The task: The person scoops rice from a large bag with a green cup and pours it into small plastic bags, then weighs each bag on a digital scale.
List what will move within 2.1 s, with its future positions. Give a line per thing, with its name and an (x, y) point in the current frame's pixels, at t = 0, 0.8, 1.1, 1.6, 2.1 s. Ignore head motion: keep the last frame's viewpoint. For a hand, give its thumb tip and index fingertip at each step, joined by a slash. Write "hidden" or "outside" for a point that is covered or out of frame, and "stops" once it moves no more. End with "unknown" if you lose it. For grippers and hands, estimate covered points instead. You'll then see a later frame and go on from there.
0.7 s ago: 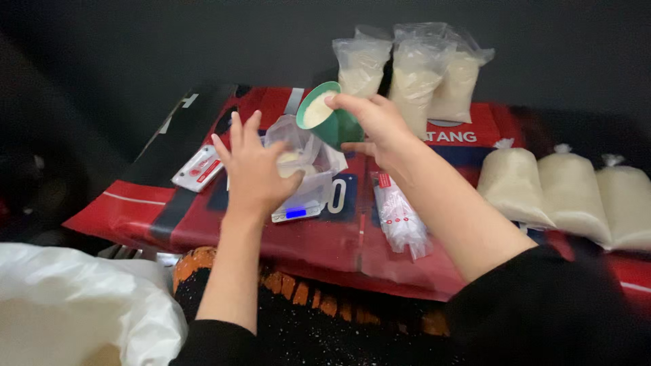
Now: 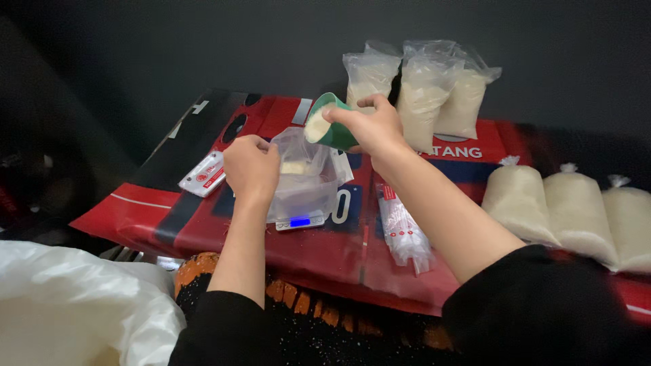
green plastic cup: (332, 122) (319, 125) (320, 124) (318, 117) (312, 114)
left hand: (274, 145)/(269, 149) (281, 162)/(286, 178) (278, 163)/(283, 176) (285, 156)/(290, 170) (282, 156)/(289, 170)
right hand: (328, 115)/(359, 104) (314, 119)/(350, 100) (314, 119)/(350, 99) (305, 118)/(341, 78) (300, 123)/(330, 70)

